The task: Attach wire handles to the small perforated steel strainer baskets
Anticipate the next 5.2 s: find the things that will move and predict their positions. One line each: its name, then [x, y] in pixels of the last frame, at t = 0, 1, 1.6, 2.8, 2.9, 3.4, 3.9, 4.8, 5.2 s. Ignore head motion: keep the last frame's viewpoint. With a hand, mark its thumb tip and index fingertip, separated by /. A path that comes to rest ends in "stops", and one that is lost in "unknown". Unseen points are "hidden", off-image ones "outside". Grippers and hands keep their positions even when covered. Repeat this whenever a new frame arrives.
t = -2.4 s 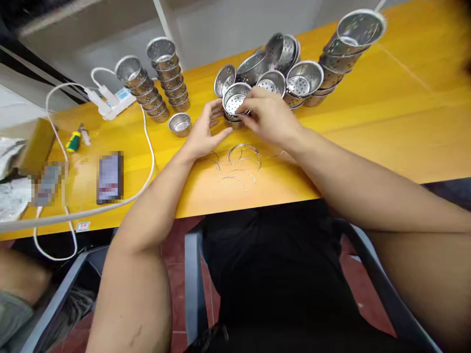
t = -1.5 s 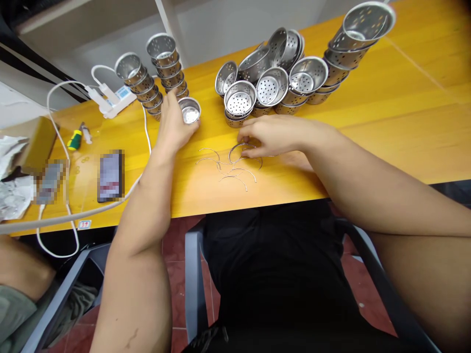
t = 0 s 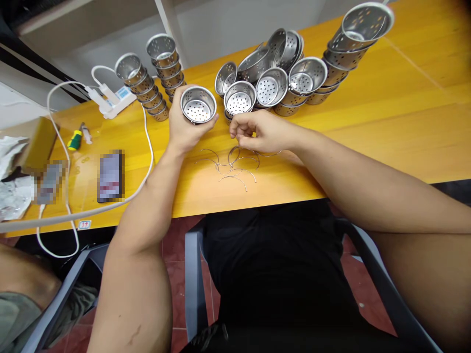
small perforated steel basket: [198, 105] [200, 104] [201, 106] [223, 116] [220, 115] [222, 117] [222, 118] [217, 114] [218, 114]
curved wire handle: [237, 140] [238, 128] [241, 109] [233, 108] [232, 109] [232, 119] [232, 120] [218, 125] [217, 128]
left hand: [221, 115]/[198, 87] [224, 116]/[198, 82] [219, 124]/[201, 93] [236, 141]/[220, 102] [230, 136]/[219, 103] [233, 142]/[222, 105] [233, 142]/[223, 107] [227, 137]/[214, 100] [229, 141]/[215, 99]
right hand: [236, 145]/[235, 140] [228, 122]/[231, 122] [233, 111]/[233, 109] [228, 106]/[228, 106] [231, 115]/[229, 113] [232, 130]/[237, 120] [230, 136]/[237, 122] [230, 127]/[225, 112] [235, 133]/[220, 123]

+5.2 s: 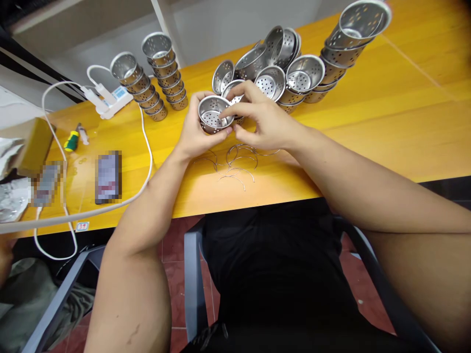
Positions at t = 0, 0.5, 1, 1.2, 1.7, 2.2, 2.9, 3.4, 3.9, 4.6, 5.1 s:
small perforated steel basket: [215, 114] [216, 112] [223, 93] [233, 85] [233, 90] [237, 90] [235, 89] [236, 91] stops
curved wire handle: [214, 127] [215, 128] [222, 108] hidden hidden hidden hidden hidden hidden hidden hidden
left hand: [226, 140]/[212, 98] [226, 140]/[212, 97] [223, 126]/[207, 85] [222, 125]/[208, 87] [227, 129]/[216, 91] [229, 123]/[225, 99] [228, 127]/[225, 100] [228, 128]/[223, 99] [209, 112]/[198, 84] unknown
right hand: [232, 133]/[217, 123] [229, 132]/[215, 119] [233, 109]/[233, 106] [239, 97]/[237, 96] [235, 114]/[226, 99] [230, 118]/[226, 105] [231, 115]/[226, 94] [231, 118]/[225, 90] [232, 111]/[227, 74] [229, 129]/[224, 132] [229, 128]/[225, 134]

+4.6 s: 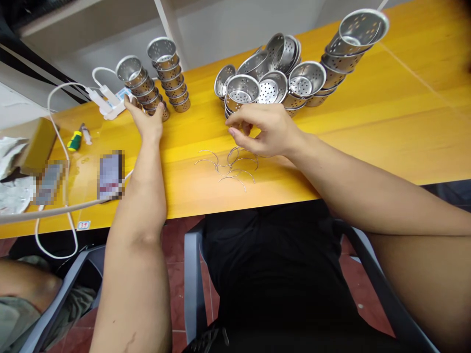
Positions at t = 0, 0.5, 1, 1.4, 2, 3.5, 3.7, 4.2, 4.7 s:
small perforated steel basket: [162, 52] [162, 52] [163, 50] [164, 55] [159, 65] [211, 124] [213, 123] [211, 117] [212, 116]
stack of small steel baskets: [174, 86] [174, 86] [176, 84] [180, 92] [179, 103] stops
curved wire handle: hidden hidden hidden hidden hidden [236, 153] [237, 149] [240, 136] [248, 104]
right hand: [232, 131]/[227, 133] [232, 130]/[228, 135] [228, 136]/[229, 141] [229, 138]/[229, 141] [227, 139]/[229, 143] [246, 148]/[239, 151] [243, 149]/[239, 151] [234, 143]/[237, 135] [241, 100]/[245, 100]

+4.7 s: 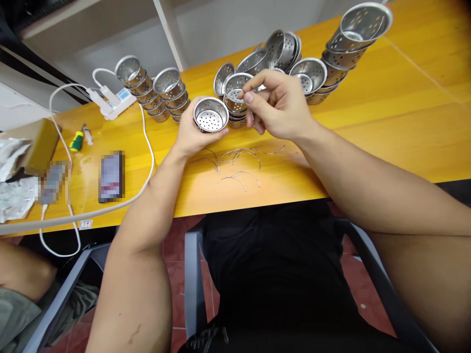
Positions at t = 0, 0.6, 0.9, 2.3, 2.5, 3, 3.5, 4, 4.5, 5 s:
small perforated steel basket: [210, 116] [215, 114] [216, 114] [222, 117] [223, 118] [225, 118] [230, 120] [231, 122] [225, 122] [224, 120]
curved wire handle: [245, 103] [246, 102] [247, 103] [244, 110] [246, 110] [246, 119] [237, 109] [237, 111] [233, 122] [231, 123]
left hand: [226, 138]/[214, 104] [226, 139]/[213, 101] [226, 140]/[213, 98] [232, 143]/[223, 100] [231, 145]/[225, 102] [238, 147]/[223, 103] [244, 146]/[229, 105] [245, 145]/[231, 109] [238, 144]/[230, 108] [245, 136]/[229, 108]
right hand: [237, 99]/[243, 99] [237, 98]/[240, 94] [239, 96]/[245, 94] [232, 105]/[240, 104] [231, 104]/[241, 103] [226, 111]/[240, 111] [226, 112]/[236, 108] [227, 113]/[235, 115] [235, 133]/[239, 119] [228, 137]/[234, 119]

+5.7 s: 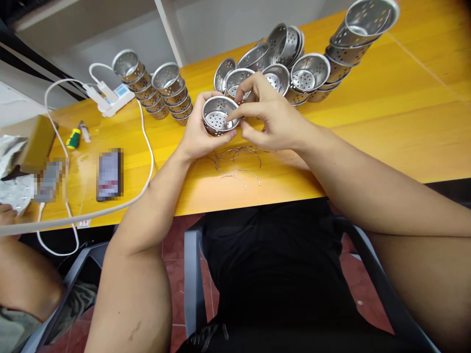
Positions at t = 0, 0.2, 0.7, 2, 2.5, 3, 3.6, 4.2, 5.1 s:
small perforated steel basket: [166, 77] [166, 77] [166, 77] [166, 77] [165, 78] [159, 79] [186, 78] [198, 98] [200, 105]
curved wire handle: [220, 129] [221, 132] [210, 122] hidden hidden hidden hidden hidden hidden
curved wire handle: hidden hidden hidden hidden hidden hidden [227, 154] [226, 157] [233, 135]
left hand: [240, 133]/[222, 98] [239, 138]/[225, 100] [226, 129]/[210, 101] unknown
right hand: [236, 132]/[224, 127] [234, 136]/[218, 130] [244, 101]/[240, 87] [243, 100]/[234, 105] [237, 104]/[234, 108] [234, 110]/[231, 110] [231, 165]/[230, 155] [229, 152]/[231, 157] [226, 138]/[226, 136]

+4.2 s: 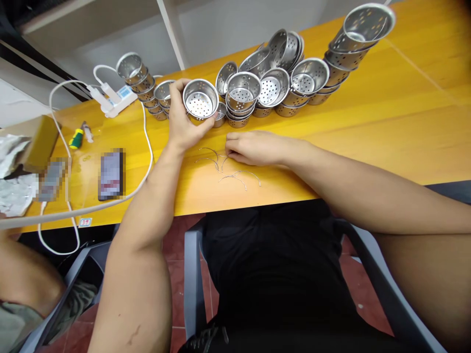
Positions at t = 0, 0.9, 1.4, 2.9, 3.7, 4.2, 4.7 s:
small perforated steel basket: [200, 100] [202, 107] [222, 116] [224, 121] [222, 118] [219, 117] [201, 102]
curved wire handle: [227, 158] [234, 136] [240, 113] [235, 123] [223, 131] [218, 131] [201, 118]
left hand: [222, 112]/[194, 83] [231, 112]/[206, 90] [231, 151]/[216, 101] [235, 152]/[228, 108] [234, 146]/[222, 104] [231, 145]/[219, 103] [212, 126]/[194, 84]
right hand: [230, 153]/[232, 158] [227, 139]/[227, 137] [229, 113]/[233, 110] [233, 142]/[241, 121] [231, 124]/[233, 110] [230, 140]/[224, 129] [236, 115]/[234, 99]

